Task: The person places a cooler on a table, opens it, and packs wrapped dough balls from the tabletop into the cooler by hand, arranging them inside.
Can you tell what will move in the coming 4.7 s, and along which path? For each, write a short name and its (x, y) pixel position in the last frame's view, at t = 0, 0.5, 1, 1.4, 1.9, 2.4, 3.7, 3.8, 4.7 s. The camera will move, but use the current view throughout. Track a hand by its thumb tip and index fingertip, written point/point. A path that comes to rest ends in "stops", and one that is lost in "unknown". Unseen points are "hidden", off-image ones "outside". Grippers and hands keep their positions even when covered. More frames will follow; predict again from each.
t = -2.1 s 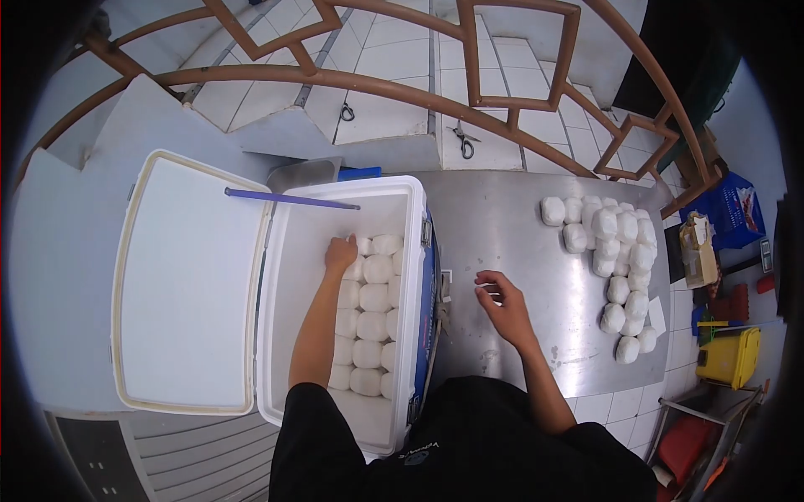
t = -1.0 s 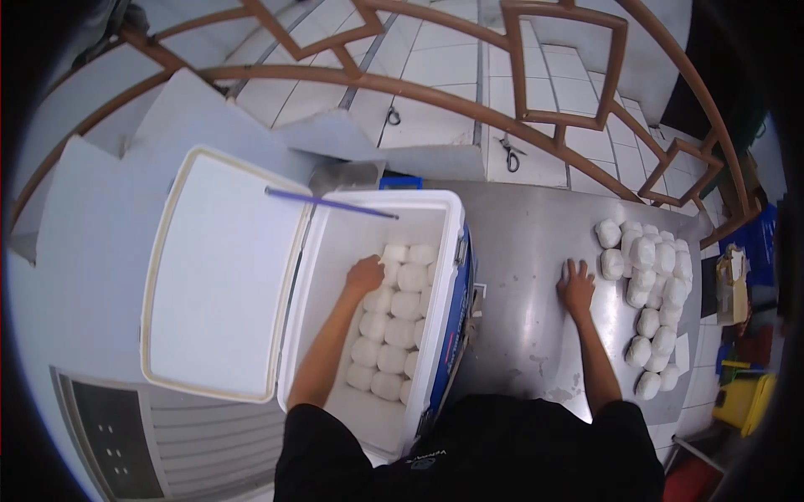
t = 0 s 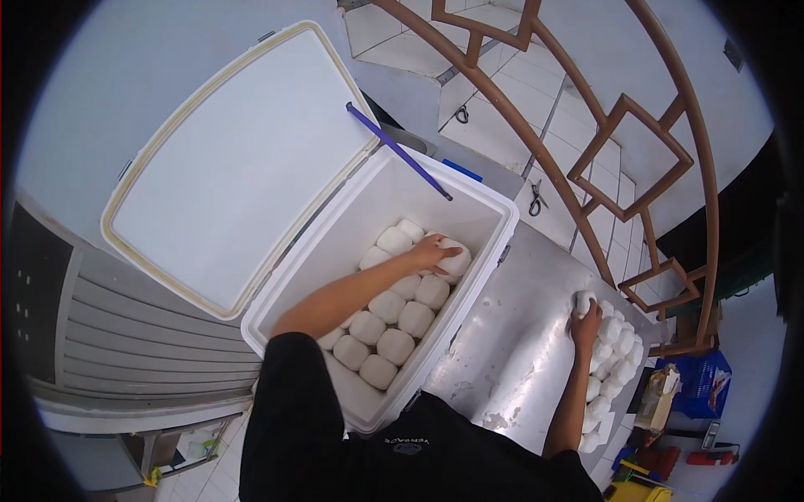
wrapped white dough ball: hidden hidden (600, 327) (523, 277) (437, 278) stops
wrapped white dough ball: hidden hidden hidden hidden (598, 351) (548, 318) hidden hidden (422, 298)
wrapped white dough ball: hidden hidden hidden hidden hidden hidden (560, 291) (517, 281) (403, 322)
wrapped white dough ball: (575, 408) (575, 408) (575, 408) (575, 408) (575, 408) (575, 408) (575, 408) (575, 408) (537, 392)
left hand: (460, 245)/(447, 241) (467, 256)/(452, 233) (457, 204)/(459, 210) (531, 274)/(529, 263) (438, 271)/(424, 269) (447, 253)/(437, 243) (502, 254)/(495, 230) (521, 302)/(513, 258) (405, 330)/(391, 313)
right hand: (574, 312)/(593, 298) (585, 316)/(603, 304) (582, 335)/(599, 312) (507, 312)/(545, 254) (586, 349)/(608, 342) (543, 316)/(556, 304) (531, 313)/(572, 263) (483, 311)/(522, 255) (529, 394)/(551, 387)

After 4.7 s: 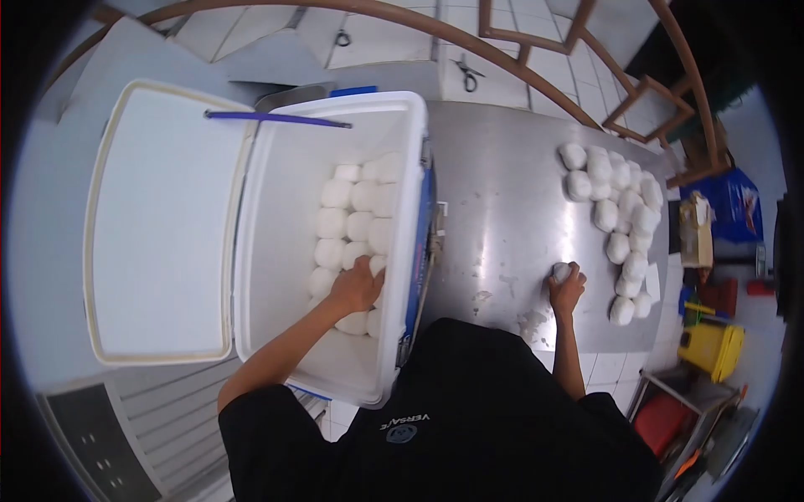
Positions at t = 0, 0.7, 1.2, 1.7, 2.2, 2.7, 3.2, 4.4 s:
wrapped white dough ball: (562, 272) (335, 277) (373, 324) (379, 317) (374, 324) (373, 320) (373, 312) (374, 301)
wrapped white dough ball: (622, 310) (622, 310) (609, 306) (546, 287) (434, 281) (471, 276) (461, 283) (339, 336)
left hand: (384, 275)/(366, 264) (343, 284)/(342, 256) (380, 322)/(383, 314) (384, 313)/(362, 297) (379, 330)/(372, 323) (366, 317)/(368, 315) (377, 298)/(380, 303) (347, 326)/(353, 322)
right hand: (552, 279)/(573, 263) (598, 252)/(614, 240) (597, 305)/(618, 298) (535, 287)/(551, 272) (425, 310)/(423, 258) (460, 300)/(468, 253) (449, 308)/(454, 260) (332, 321)/(325, 267)

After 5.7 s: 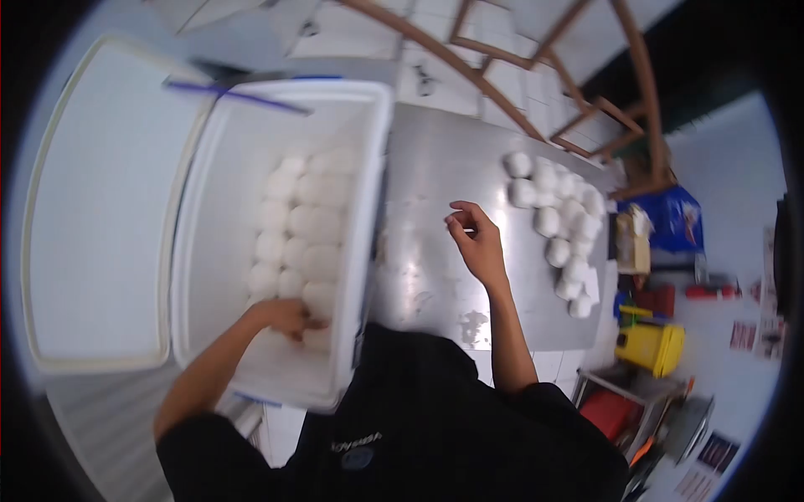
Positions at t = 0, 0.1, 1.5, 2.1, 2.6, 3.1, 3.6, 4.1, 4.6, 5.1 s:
wrapped white dough ball: hidden hidden (283, 280) (291, 322) (283, 318) stops
wrapped white dough ball: hidden hidden hidden (553, 251) (273, 252) (250, 312) (274, 313) (249, 309) stops
wrapped white dough ball: hidden hidden hidden hidden (571, 282) (571, 282) (569, 279) (516, 260) (331, 210) (289, 283)
wrapped white dough ball: (579, 306) (579, 306) (579, 306) (579, 306) (579, 306) (579, 306) (579, 306) (579, 306) (579, 306) (554, 294)
left hand: (310, 340)/(314, 325) (324, 312)/(303, 305) (285, 287)/(276, 269) (294, 327)/(271, 326) (289, 258)/(280, 227) (251, 306)/(247, 290) (271, 310)/(279, 286) (353, 250)/(347, 232) (302, 234)/(289, 199) (290, 290)/(292, 265)
right hand: (442, 232)/(445, 215) (489, 221)/(496, 209) (565, 271)/(589, 264) (552, 245)/(562, 238) (353, 282)/(364, 203) (490, 260)/(493, 245) (557, 278)/(576, 273) (496, 275)/(516, 247) (567, 269)/(591, 262) (548, 290)/(559, 283)

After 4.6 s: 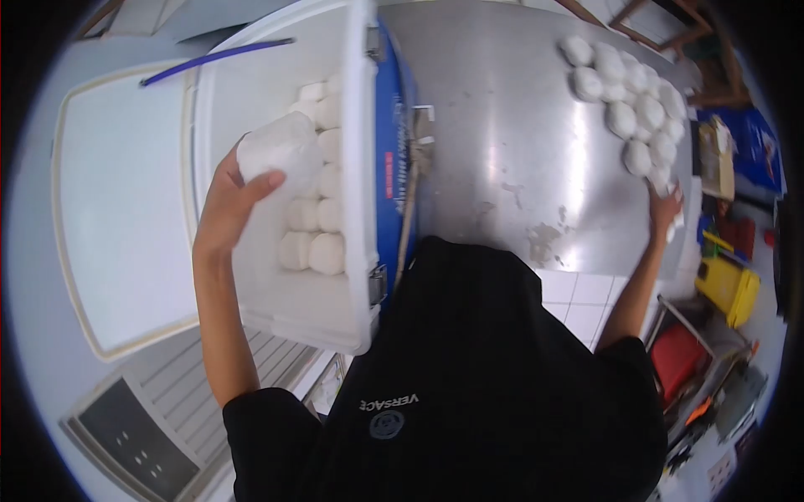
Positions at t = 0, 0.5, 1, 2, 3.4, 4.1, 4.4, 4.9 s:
wrapped white dough ball: (280, 156) (317, 221) hidden hidden (321, 214) stops
wrapped white dough ball: (675, 221) (631, 212) (268, 174) (301, 209) (288, 214) stops
wrapped white dough ball: (637, 157) (637, 157) (637, 157) (636, 153) (304, 179) (314, 174) stops
wrapped white dough ball: hidden hidden hidden hidden (622, 150) (452, 102) (248, 128) (288, 174)
left hand: (290, 179)/(281, 142) (326, 226)/(328, 198) (262, 178)/(261, 135) (293, 213)/(300, 189) (301, 188)/(301, 161) (284, 124)/(292, 107) (261, 120)/(245, 92) (282, 150)/(286, 154)
right hand: (649, 182)/(675, 178) (628, 205)/(640, 197) (277, 219)/(263, 126) (622, 148)/(645, 149) (608, 155)/(635, 146) (441, 130)/(463, 71) (327, 154)/(322, 63) (559, 153)/(573, 132)

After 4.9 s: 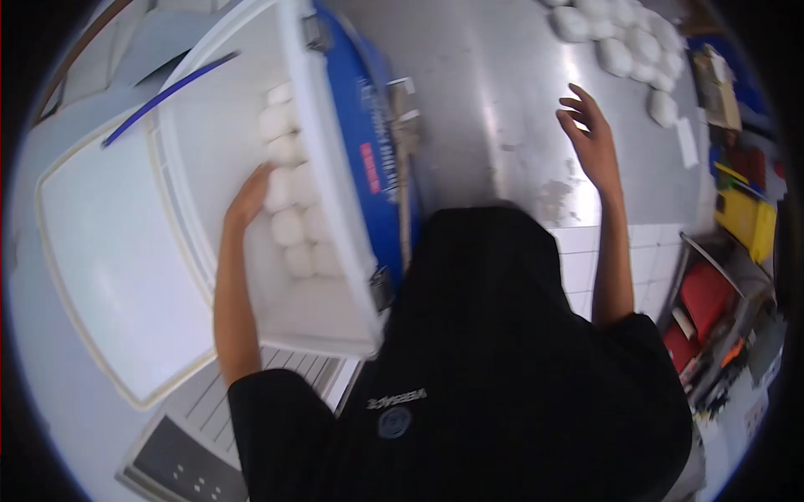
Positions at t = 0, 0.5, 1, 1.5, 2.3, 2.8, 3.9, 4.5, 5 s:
wrapped white dough ball: (662, 108) (656, 102) (567, 120) (204, 182) (272, 155) (293, 148) stops
wrapped white dough ball: (614, 56) (614, 56) (614, 56) (614, 56) (606, 50) (605, 50) (243, 109) (277, 103) (283, 108)
wrapped white dough ball: hidden hidden hidden hidden hidden hidden hidden (635, 39) (364, 4)
left hand: (266, 166)/(272, 168) (279, 176)/(284, 165) (240, 153)/(250, 137) (224, 164)/(211, 143) (313, 156)/(302, 136) (224, 161)/(233, 146) (237, 101)/(230, 107) (289, 106)/(282, 85) (193, 72)/(200, 41)
right hand: (561, 111)/(571, 85) (641, 97)/(664, 92) (557, 121)/(574, 99) (412, 110)/(409, 43) (594, 57)/(614, 41) (591, 55)/(611, 37) (420, 71)/(422, 35) (623, 40)/(644, 27) (359, 37)/outside

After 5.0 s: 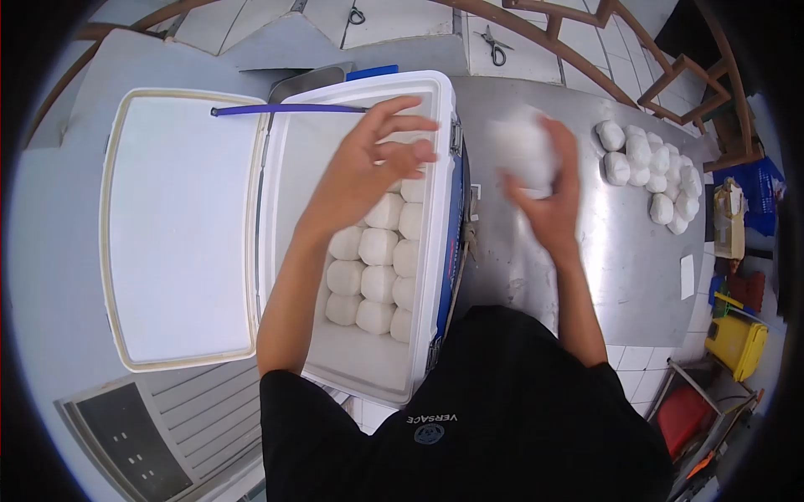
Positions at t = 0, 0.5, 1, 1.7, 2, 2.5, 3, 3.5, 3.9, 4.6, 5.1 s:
wrapped white dough ball: (524, 151) (366, 141) (384, 150) (387, 151) (387, 153) (387, 153) (387, 153) (387, 153) (387, 153) (387, 153) hidden
wrapped white dough ball: (616, 168) (616, 168) (616, 168) (616, 168) (609, 167) (591, 213) (391, 177) (351, 208) (351, 204) (354, 198) hidden
wrapped white dough ball: hidden hidden hidden hidden hidden hidden hidden hidden hidden (621, 172) (530, 180)
left hand: (416, 140)/(413, 109) (375, 147)/(355, 130) (381, 138)/(375, 139) (375, 151)/(370, 142) (384, 157)/(368, 148) (360, 147)/(365, 127) (396, 216)/(383, 142) (345, 196)/(353, 194) (367, 206)/(361, 192) (365, 199)/(360, 189) (428, 161)/(418, 139)
right hand: (514, 175)/(544, 123) (486, 208)/(485, 180) (519, 224)/(516, 212) (589, 195)/(603, 175) (599, 172)/(610, 150) (579, 217)/(592, 197) (436, 246)/(459, 155) (528, 250)/(530, 229) (621, 183)/(636, 172) (605, 172)/(627, 159) (514, 204)/(539, 148)

